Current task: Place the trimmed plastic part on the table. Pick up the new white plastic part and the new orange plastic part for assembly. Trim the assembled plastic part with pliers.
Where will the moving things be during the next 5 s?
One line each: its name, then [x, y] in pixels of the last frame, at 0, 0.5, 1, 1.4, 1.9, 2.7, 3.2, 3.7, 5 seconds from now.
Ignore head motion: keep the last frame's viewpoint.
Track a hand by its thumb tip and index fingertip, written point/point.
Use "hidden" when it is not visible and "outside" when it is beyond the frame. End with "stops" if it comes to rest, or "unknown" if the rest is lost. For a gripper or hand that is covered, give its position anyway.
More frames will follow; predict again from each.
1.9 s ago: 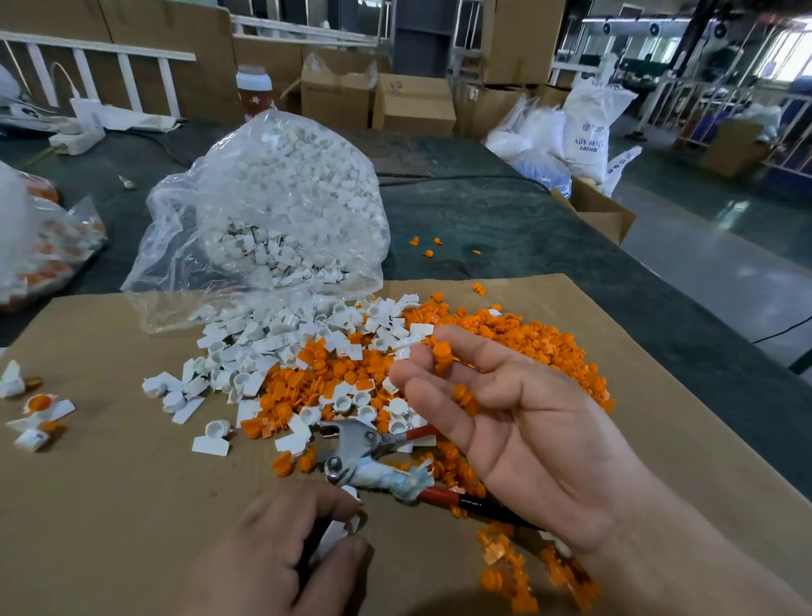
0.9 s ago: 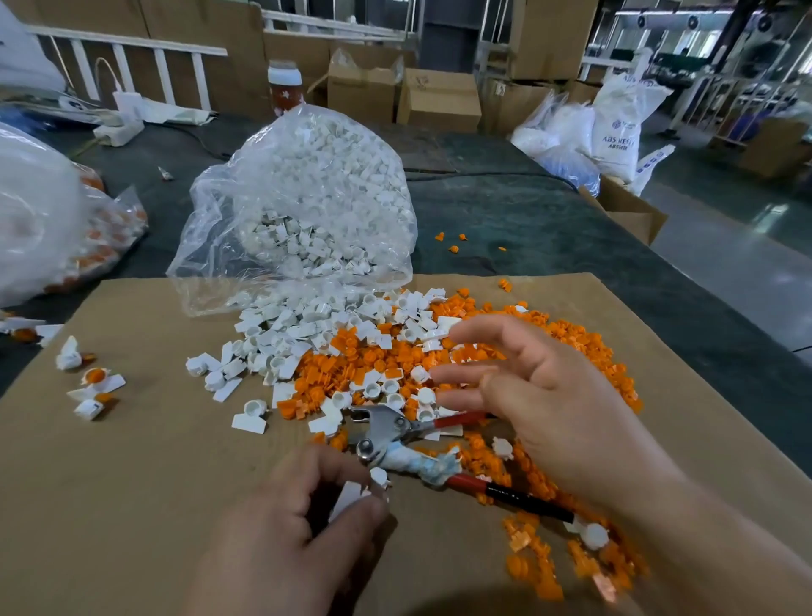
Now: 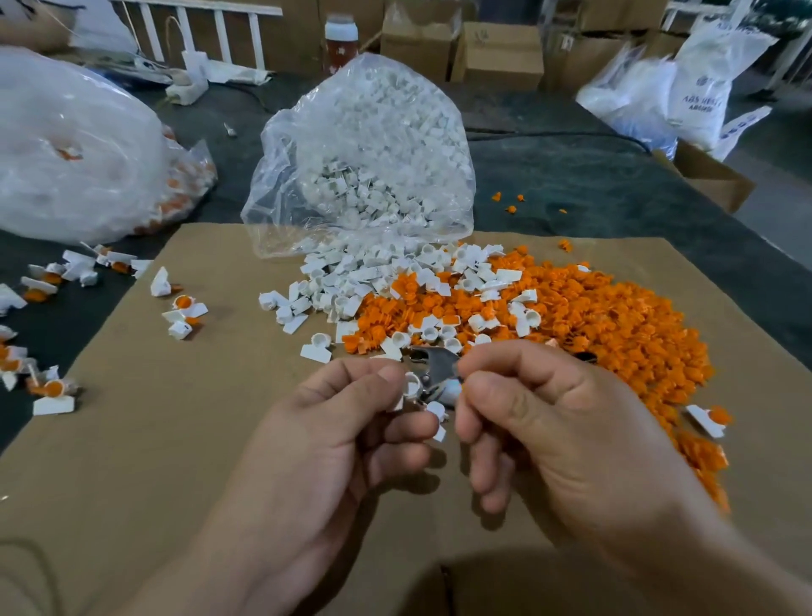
red-handled pliers with taped grip: [444, 378] [444, 378] [444, 378] [444, 378] [444, 378] [444, 378] [481, 392] [477, 391] [478, 399]
white plastic part: [407, 386] [420, 389] [422, 395] [430, 405] [437, 418] [395, 384] [373, 372] [369, 370] [381, 360]
orange plastic part: [488, 361] [460, 391] [445, 404] [444, 419] [455, 431] [411, 393] [390, 381] [385, 377] [398, 367]
left hand: [410, 382]/[415, 377] [409, 383]/[420, 381] [420, 390]/[430, 388] [437, 413]/[447, 398] [473, 456]/[457, 409] [417, 412]/[407, 391] [394, 404]/[388, 381] [388, 401]/[381, 383] [390, 386]/[393, 369]
right hand: [475, 380]/[454, 374] [457, 406]/[447, 376] [452, 404]/[439, 401] [444, 421]/[432, 425] [459, 420]/[438, 401] [491, 405]/[478, 344] [512, 425]/[493, 355] [503, 417]/[489, 356] [512, 438]/[461, 367]

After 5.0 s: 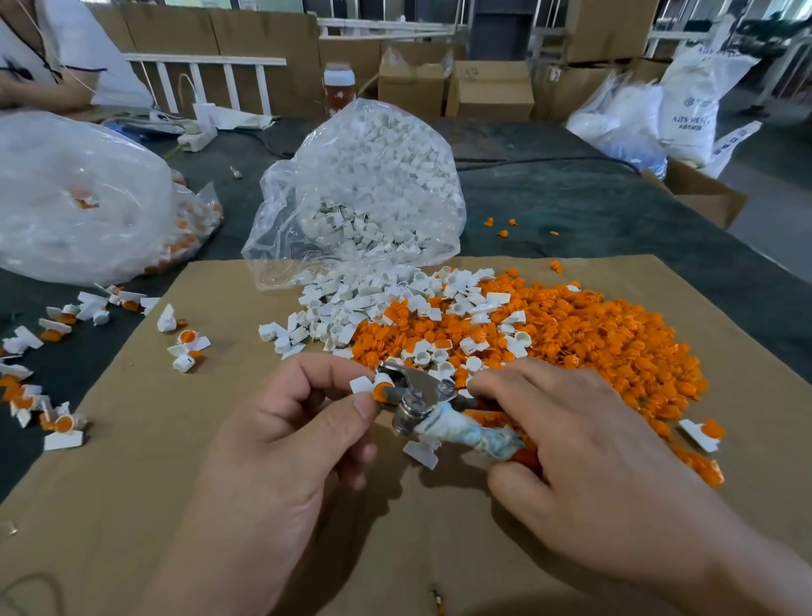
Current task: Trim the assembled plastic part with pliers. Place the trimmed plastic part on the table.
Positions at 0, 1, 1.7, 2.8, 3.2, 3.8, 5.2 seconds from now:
red-handled pliers with taped grip: [457, 419] [457, 422] [454, 419] [443, 384] stops
white plastic part: [365, 385] [368, 386] [406, 431] [452, 465] [435, 439] [87, 364] hidden
orange plastic part: [382, 391] [379, 397] [421, 437] [438, 435] [445, 434] [73, 375] hidden
white plastic part: [422, 451] [422, 451] hidden hidden hidden [424, 443] [443, 406]
left hand: [375, 410]/[377, 393] [363, 400]/[370, 404] [402, 435]/[402, 451] [456, 480]/[446, 442] [440, 451]/[424, 439] [269, 343]/[282, 335] [400, 432]/[399, 384]
right hand: [492, 457]/[445, 389] [452, 447]/[480, 418] [425, 436]/[449, 416] [446, 419]/[470, 486] [449, 413]/[450, 448] [429, 458]/[388, 415] [442, 424]/[418, 402]

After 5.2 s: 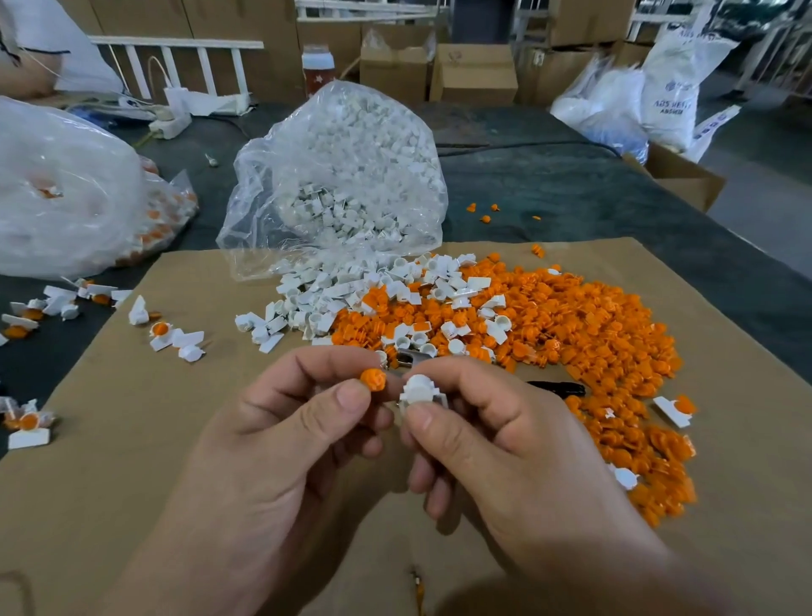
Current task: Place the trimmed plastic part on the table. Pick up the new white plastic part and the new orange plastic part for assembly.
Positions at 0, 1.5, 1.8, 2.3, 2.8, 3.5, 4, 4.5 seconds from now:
red-handled pliers with taped grip: [416, 361] [416, 361] [416, 361] [416, 361] [416, 361] [416, 361] [416, 361] [442, 394]
white plastic part: [419, 390] [379, 398] [367, 395] [375, 405] [381, 411] [378, 419] [396, 443] [345, 391]
orange plastic part: [373, 378] [440, 452] [427, 408] [403, 414] [400, 419] [393, 430] [417, 460] [362, 398]
left hand: [367, 416]/[372, 369] [376, 406]/[379, 388] [364, 417]/[369, 387] [391, 419]/[377, 428] [388, 428]/[393, 424] [420, 440]/[395, 420] [415, 490]/[415, 447] [364, 422]/[363, 394]
right hand: [415, 407]/[392, 387] [454, 499]/[413, 465] [422, 400]/[407, 385] [403, 423]/[399, 421] [398, 416]/[390, 417] [402, 423]/[377, 424] [405, 443]/[399, 429] [461, 415]/[466, 335]

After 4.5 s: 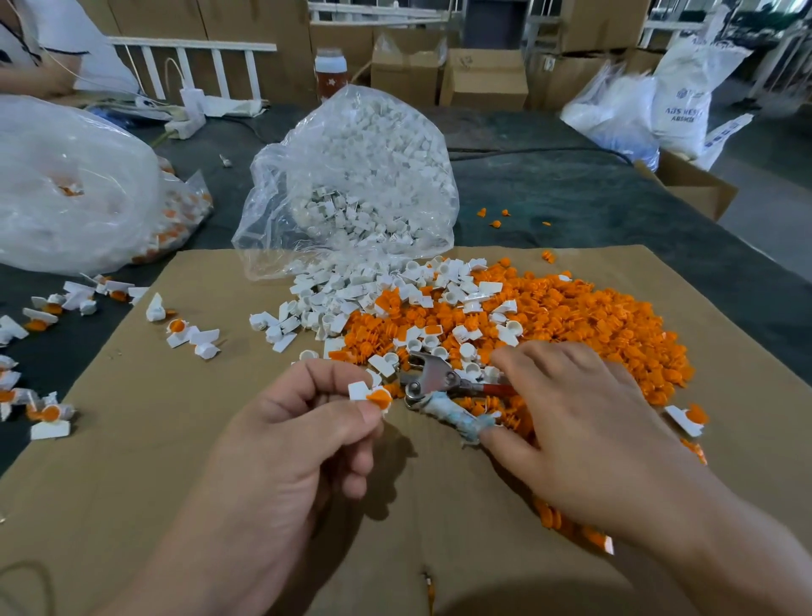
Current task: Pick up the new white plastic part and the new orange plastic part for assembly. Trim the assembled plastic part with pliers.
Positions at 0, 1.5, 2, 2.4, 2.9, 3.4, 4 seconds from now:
red-handled pliers with taped grip: [457, 398] [461, 401] [463, 405] [459, 413] [455, 420] [452, 414] [457, 396]
white plastic part: [363, 391] [355, 377] [355, 378] [365, 388] [364, 386] [343, 375] [402, 419]
orange plastic part: [379, 399] [375, 385] [373, 387] [383, 398] [380, 399] [362, 386] [416, 429]
left hand: [381, 423]/[380, 395] [404, 425]/[372, 386] [401, 423]/[372, 389] [374, 417]/[374, 387] [364, 409]/[371, 384] [351, 393]/[351, 376] [403, 428]/[414, 418]
right hand: [475, 418]/[480, 339] [481, 436]/[456, 394] [480, 439]/[454, 396] [476, 446]/[451, 391] [465, 448]/[483, 435] [446, 446]/[469, 415] [419, 434]/[424, 426]

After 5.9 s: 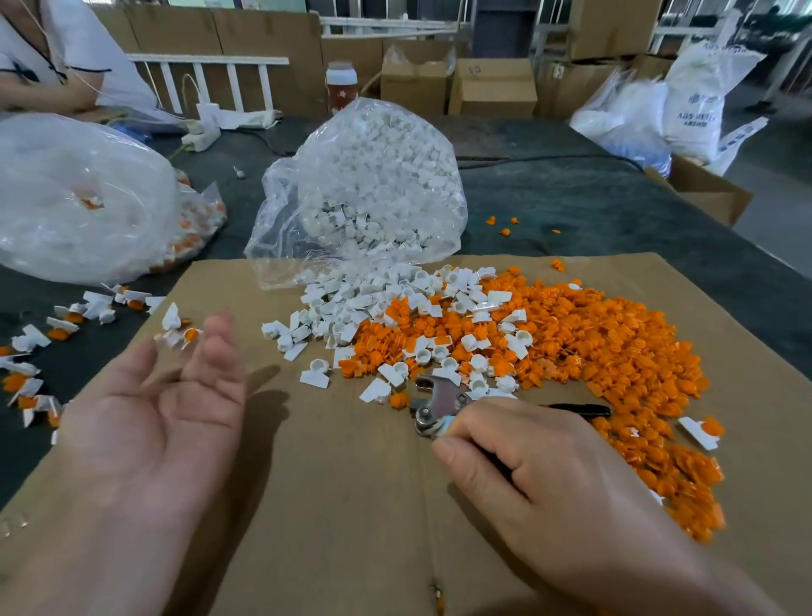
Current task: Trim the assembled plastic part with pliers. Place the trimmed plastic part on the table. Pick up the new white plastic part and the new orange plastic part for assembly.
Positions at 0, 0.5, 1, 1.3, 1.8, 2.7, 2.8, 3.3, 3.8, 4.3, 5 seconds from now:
red-handled pliers with taped grip: [447, 403] [447, 403] [447, 403] [447, 403] [447, 403] [447, 403] [447, 403] [447, 403] [447, 403] [447, 403] [467, 423]
white plastic part: [315, 375] [315, 375] [368, 418] [398, 434] [429, 453] [394, 436] [398, 440] [405, 442] [386, 445] stops
right hand: [438, 444]/[458, 468] [431, 457]/[452, 476] [424, 462]/[445, 480] [415, 482]/[439, 490] [420, 472]/[412, 452] [501, 418]/[502, 422] [505, 418]/[499, 426] [489, 413]/[499, 429] [596, 433]/[635, 452] outside/[549, 554] [486, 493]/[497, 468]

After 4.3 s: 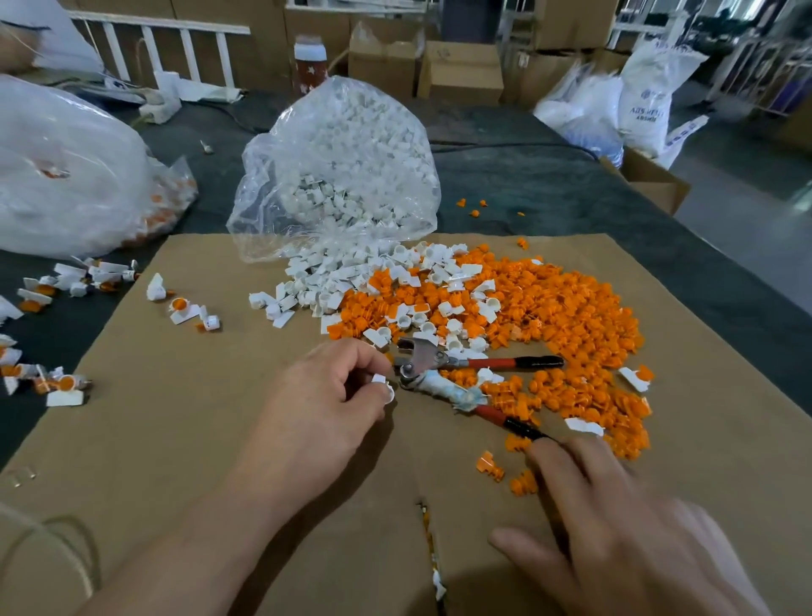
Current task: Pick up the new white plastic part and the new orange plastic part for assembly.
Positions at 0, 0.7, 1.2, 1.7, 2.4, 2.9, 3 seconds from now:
red-handled pliers with taped grip: [454, 380] [449, 367] [414, 342] stops
white plastic part: [383, 387] [383, 388] [385, 390] [388, 373] [394, 352] [396, 359] [398, 362]
orange plastic part: hidden hidden hidden [440, 345] [440, 345] [410, 368] [411, 370]
left hand: [384, 380]/[394, 371] [379, 376]/[390, 375] [383, 376]/[393, 374] [378, 367]/[388, 353] [401, 376]/[390, 337] [400, 369]/[400, 342] [406, 374]/[400, 345]
right hand: [484, 532]/[515, 476] [464, 430]/[472, 412] [450, 384]/[452, 391] [436, 325]/[414, 326] [430, 351]/[421, 346] [414, 372]/[406, 375] [411, 375]/[408, 382]

